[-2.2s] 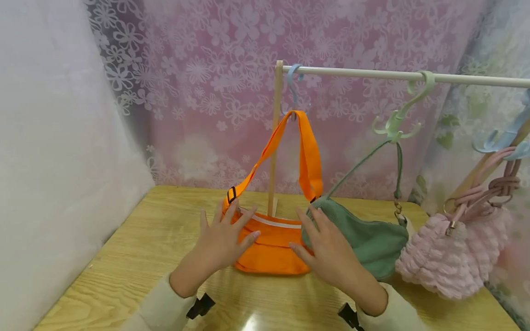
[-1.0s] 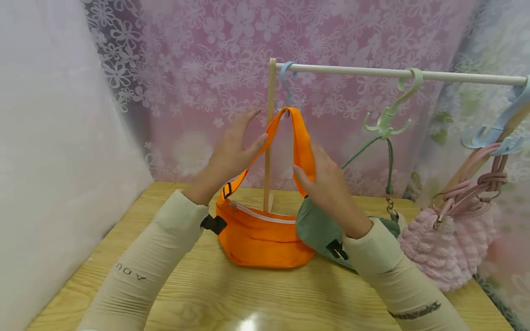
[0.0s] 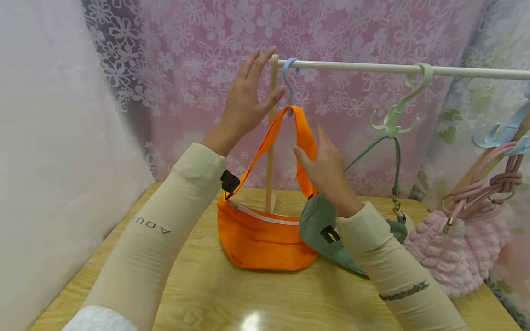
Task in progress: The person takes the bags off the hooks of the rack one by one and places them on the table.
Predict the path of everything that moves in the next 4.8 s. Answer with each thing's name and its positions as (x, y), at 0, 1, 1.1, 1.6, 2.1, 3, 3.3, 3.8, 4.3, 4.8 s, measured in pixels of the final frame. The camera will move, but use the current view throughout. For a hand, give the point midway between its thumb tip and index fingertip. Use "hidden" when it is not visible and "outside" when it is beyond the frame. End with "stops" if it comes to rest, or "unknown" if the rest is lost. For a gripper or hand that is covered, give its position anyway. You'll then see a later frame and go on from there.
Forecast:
left hand: (287, 68) (311, 61) (312, 63) (298, 69) (300, 71) stops
right hand: (312, 134) (306, 133) (305, 133) (302, 133) (300, 133) (307, 136) (307, 136) (303, 141) (307, 139) (313, 125)

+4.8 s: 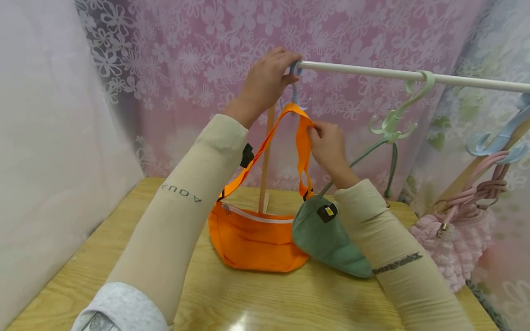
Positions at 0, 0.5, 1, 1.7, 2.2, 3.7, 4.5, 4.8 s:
orange waist bag: (258, 242) (256, 240) (258, 240) (257, 242) (256, 242) (261, 249) (261, 264) (262, 266)
left hand: (306, 70) (306, 71) (308, 72) (306, 70) (307, 70) (273, 115) (260, 184) (260, 197)
right hand: (312, 126) (315, 109) (318, 98) (325, 93) (325, 100) (334, 114) (338, 108) (339, 107)

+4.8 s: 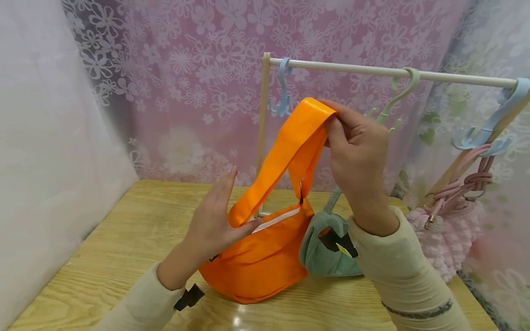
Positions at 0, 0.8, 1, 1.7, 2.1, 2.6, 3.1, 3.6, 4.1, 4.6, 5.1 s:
orange waist bag: (258, 259) (253, 255) (253, 255) (237, 261) (225, 268) (220, 273) (203, 278) (185, 282) (158, 286) (163, 285) (166, 285)
left hand: (255, 194) (231, 192) (230, 198) (204, 182) (192, 174) (175, 168) (151, 164) (125, 160) (85, 151) (101, 162) (126, 173)
right hand: (328, 105) (325, 109) (327, 111) (320, 124) (309, 136) (295, 155) (266, 163) (246, 172) (223, 181) (226, 173) (230, 172)

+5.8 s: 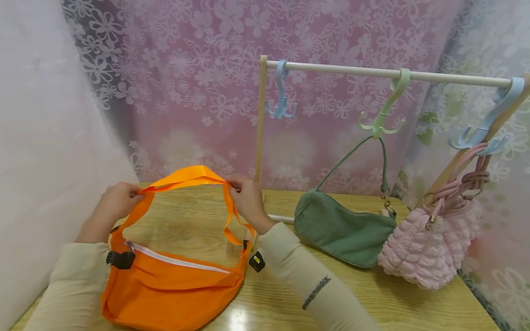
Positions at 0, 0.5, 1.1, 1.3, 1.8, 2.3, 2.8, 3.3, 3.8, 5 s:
orange waist bag: (171, 291) (178, 290) (181, 291) (181, 291) (181, 291) (180, 292) (132, 279) stops
left hand: (152, 198) (162, 209) (168, 220) (169, 222) (171, 225) (177, 222) (191, 215) (211, 218) (237, 238) (310, 208)
right hand: (233, 183) (235, 194) (239, 210) (242, 214) (239, 218) (237, 217) (230, 213) (241, 223) (282, 250) (370, 189)

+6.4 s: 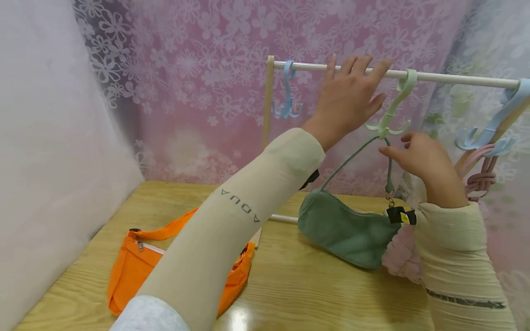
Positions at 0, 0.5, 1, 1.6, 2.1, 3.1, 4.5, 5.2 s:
green shoulder bag: (344, 232) (344, 232) (344, 232) (345, 232) (344, 233) (341, 232) (354, 218) (355, 219)
left hand: (392, 80) (409, 87) (406, 84) (410, 80) (408, 80) (404, 82) stops
right hand: (394, 142) (392, 153) (379, 159) (391, 158) (383, 155) (383, 159) (405, 124) (409, 118)

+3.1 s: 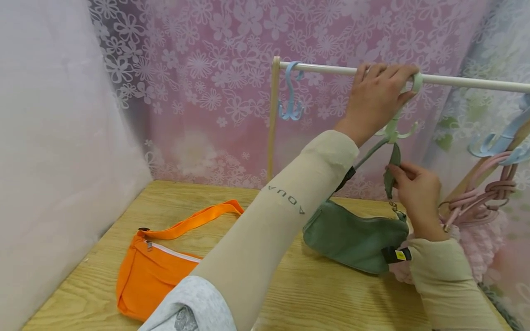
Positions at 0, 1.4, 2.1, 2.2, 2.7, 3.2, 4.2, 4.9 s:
green shoulder bag: (353, 237) (368, 223) (370, 225) (370, 224) (376, 230) (379, 226) (387, 209) (396, 217)
right hand: (397, 162) (422, 127) (426, 120) (428, 120) (430, 121) (439, 108) (470, 67) (483, 76)

